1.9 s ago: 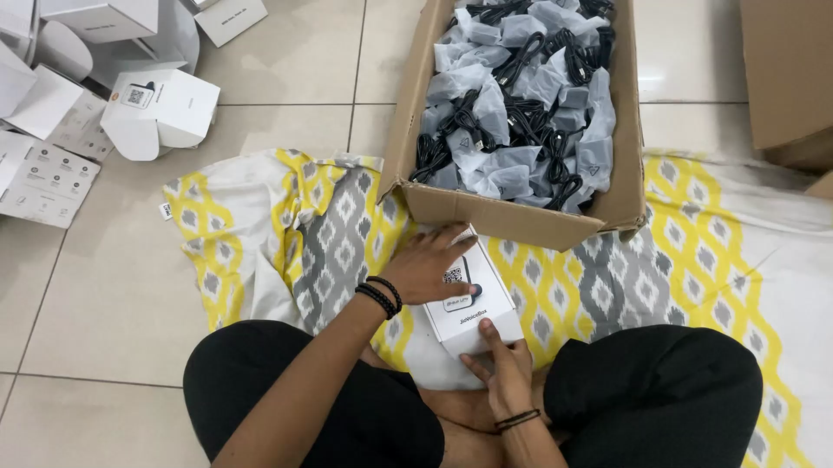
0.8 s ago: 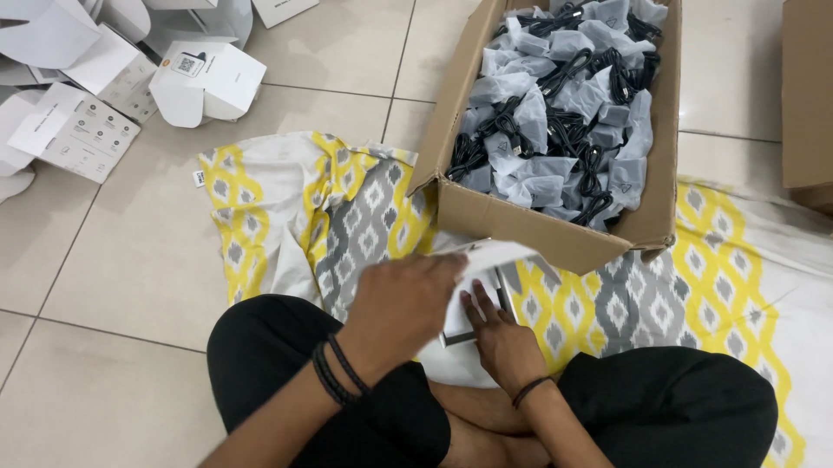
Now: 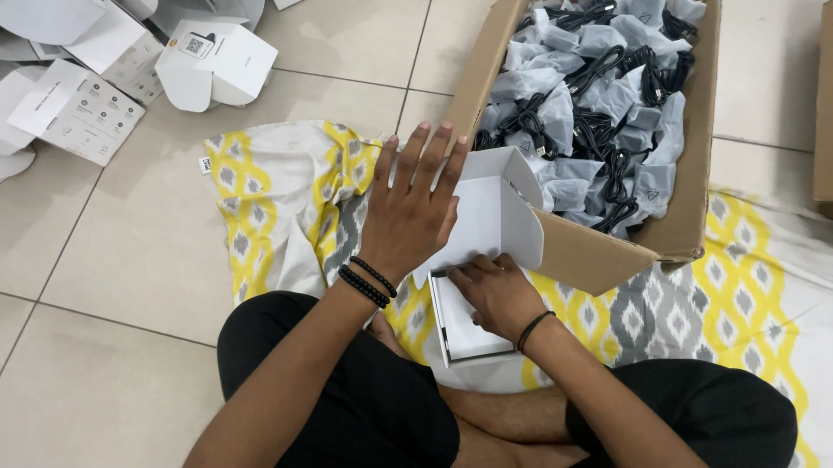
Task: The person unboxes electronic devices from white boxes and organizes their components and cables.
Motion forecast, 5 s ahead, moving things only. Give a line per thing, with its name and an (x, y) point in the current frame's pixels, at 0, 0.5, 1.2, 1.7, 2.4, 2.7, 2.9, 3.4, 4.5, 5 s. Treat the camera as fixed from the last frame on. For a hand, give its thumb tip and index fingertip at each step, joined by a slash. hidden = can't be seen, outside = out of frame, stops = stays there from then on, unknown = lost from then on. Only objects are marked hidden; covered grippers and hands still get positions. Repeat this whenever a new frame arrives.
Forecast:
white product box with QR picture: (471, 296) (472, 302) (481, 315) (474, 296) stops
white cardboard insert: (469, 312) (465, 305) (616, 332) (608, 332) (608, 332) (608, 332) (608, 332) (608, 332) (608, 332) (598, 340)
coiled black USB cable: hidden hidden hidden hidden (537, 316) (502, 302) (479, 293) stops
power adapter in translucent bag: hidden hidden hidden hidden (664, 152) (510, 316) (477, 311) (474, 336) (463, 289) (477, 298)
left hand: (453, 198)/(464, 138) (474, 228)/(491, 191) (551, 238)/(559, 222) (549, 177)/(554, 173) (638, 181)/(657, 144) (492, 325)/(482, 294) (463, 333)/(455, 318) (472, 333)/(476, 304) (439, 309)/(439, 288) (571, 368)/(559, 331)
right hand: (476, 321)/(452, 272) (478, 327)/(453, 278) (616, 337)/(618, 285) (611, 201)/(605, 183) (547, 310)/(540, 300) (505, 323)/(495, 306) (492, 343)/(475, 328) (478, 352)/(479, 315) (470, 288)/(476, 283) (640, 323)/(656, 301)

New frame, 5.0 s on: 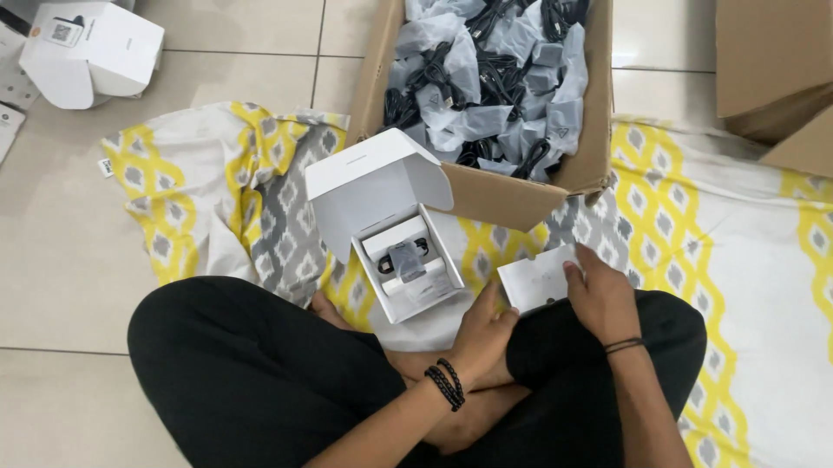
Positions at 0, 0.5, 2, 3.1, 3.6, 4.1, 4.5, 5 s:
white product box with QR picture: (401, 250) (401, 250) (398, 242) (425, 263) (426, 256) (423, 245) (695, 260) outside
white cardboard insert: (540, 281) (458, 268) (399, 251) hidden hidden hidden hidden hidden
left hand: (516, 311)/(504, 279) (437, 339)/(412, 285) (286, 244)/(323, 216) (395, 289)/(382, 270) (372, 288)/(375, 266) (392, 273)/(378, 247) (661, 351)/(673, 308) outside
right hand: (577, 259)/(591, 237) (503, 268)/(507, 233) (470, 215)/(445, 199) (469, 273)/(471, 249) (491, 257)/(475, 241) (453, 263)/(467, 216) (831, 312)/(811, 285) outside

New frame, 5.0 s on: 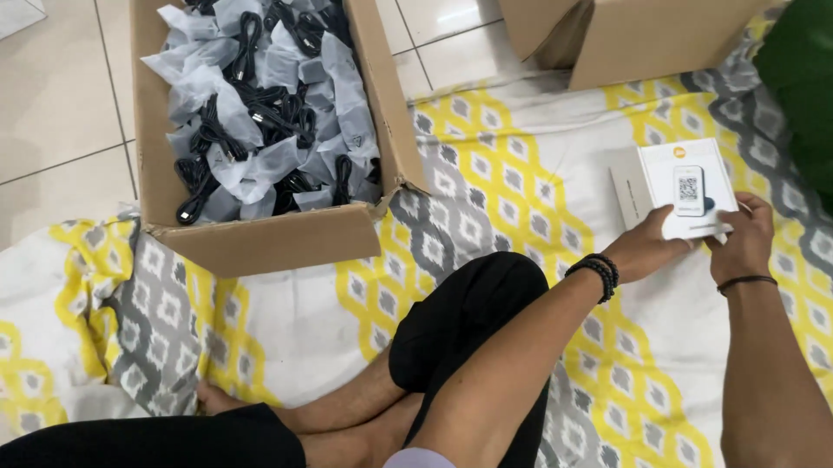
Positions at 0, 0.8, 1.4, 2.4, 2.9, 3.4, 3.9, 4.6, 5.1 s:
white product box with QR picture: (674, 192) hidden hidden (542, 272) hidden hidden hidden hidden hidden
white product box with QR picture: hidden outside outside (312, 288) (304, 279) (301, 303) (269, 305) (228, 337) (233, 331)
white cardboard insert: hidden hidden hidden hidden hidden hidden hidden (144, 370) (203, 349)
left hand: (687, 243)/(662, 196) outside outside (295, 247)/(281, 218) (295, 287)/(279, 222) (276, 304)/(255, 248) (265, 415)/(261, 356) (104, 336)/(107, 311) (123, 317)/(105, 289)
right hand: (730, 212)/(746, 193) outside outside (329, 332)/(335, 319) (317, 325)/(315, 323) (327, 357)/(338, 354) (309, 362)/(311, 336) (280, 377)/(265, 354) (276, 345)/(238, 312)

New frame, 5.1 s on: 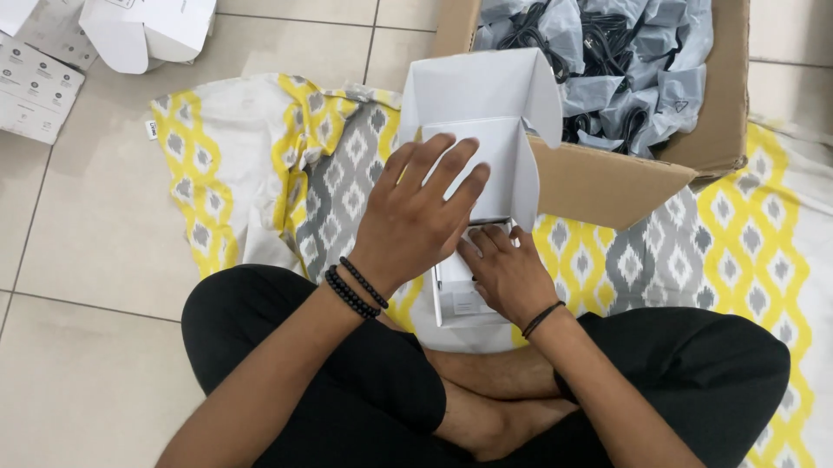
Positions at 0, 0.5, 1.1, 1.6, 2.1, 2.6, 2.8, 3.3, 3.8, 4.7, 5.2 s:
white cardboard insert: (469, 260) (484, 278) (614, 257) stops
coiled black USB cable: hidden hidden hidden hidden hidden (515, 271) (489, 256) (474, 243) stops
power adapter in translucent bag: (590, 94) (590, 94) (588, 90) (587, 87) (729, 214) (687, 242) (599, 276) (508, 321) (472, 274) (465, 247) (477, 252)
left hand: (464, 200)/(478, 166) (462, 216)/(466, 188) (622, 116)/(633, 101) (584, 89)/(587, 80) (606, 61)/(598, 60) (481, 281)/(491, 270) (473, 276)/(479, 264) (500, 292)/(499, 296) (441, 276)/(444, 263) (434, 276)/(441, 252) (497, 298)/(498, 275)
right hand: (481, 285)/(463, 239) (502, 315)/(493, 261) (644, 175)/(658, 150) (581, 114)/(592, 80) (683, 230)/(695, 211) (644, 260)/(651, 242) (575, 295)/(580, 274) (497, 348)/(515, 283) (478, 272)/(471, 277) (470, 240)/(473, 237) (533, 288)/(534, 269)

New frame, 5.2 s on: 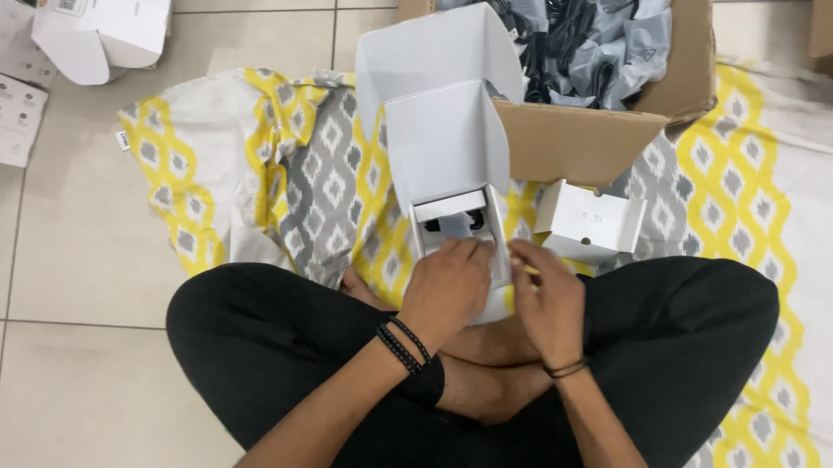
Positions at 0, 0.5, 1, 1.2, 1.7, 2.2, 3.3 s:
white cardboard insert: (591, 221) (595, 231) (455, 247) (452, 252) (447, 229) (451, 230) hidden
left hand: (482, 274)/(480, 253) (567, 293)/(538, 230) (427, 305)/(412, 263) (431, 298)/(414, 265) (443, 267)/(443, 261) (352, 193)/(390, 173) (418, 272)/(406, 243)
right hand: (514, 261)/(514, 242) (626, 276)/(647, 240) (491, 267)/(502, 233) (484, 275)/(491, 243) (487, 285)/(503, 232) (579, 176)/(508, 162) (513, 277)/(509, 246)

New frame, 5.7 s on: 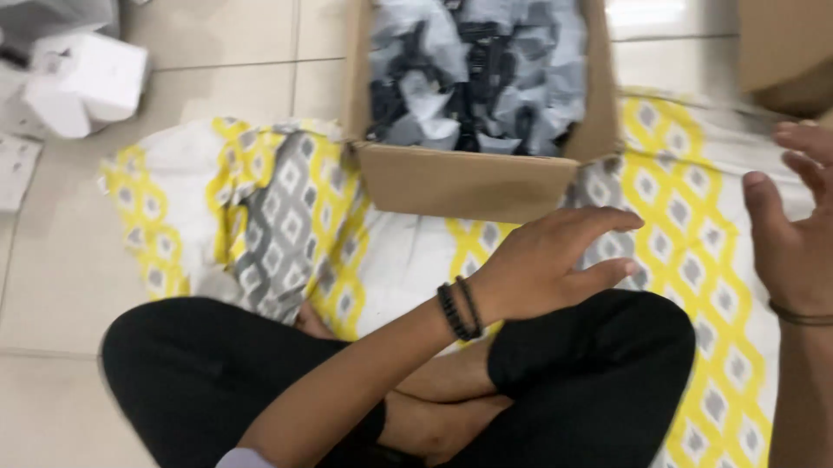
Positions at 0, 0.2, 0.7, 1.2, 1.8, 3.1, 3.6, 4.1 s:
white product box with QR picture: hidden hidden hidden hidden outside (467, 276) (466, 272) (464, 266)
left hand: (628, 275)/(636, 230) (359, 337)/(352, 285) (46, 423)/(18, 397) (57, 415)/(37, 388) outside (443, 298)/(486, 270) (449, 345)/(480, 262) (453, 338)/(475, 253)
right hand: (700, 173)/(725, 148) (415, 219)/(406, 189) (47, 419)/(17, 386) (70, 410)/(37, 377) outside (486, 322)/(488, 312) (506, 312)/(496, 303) (493, 317)/(490, 313)

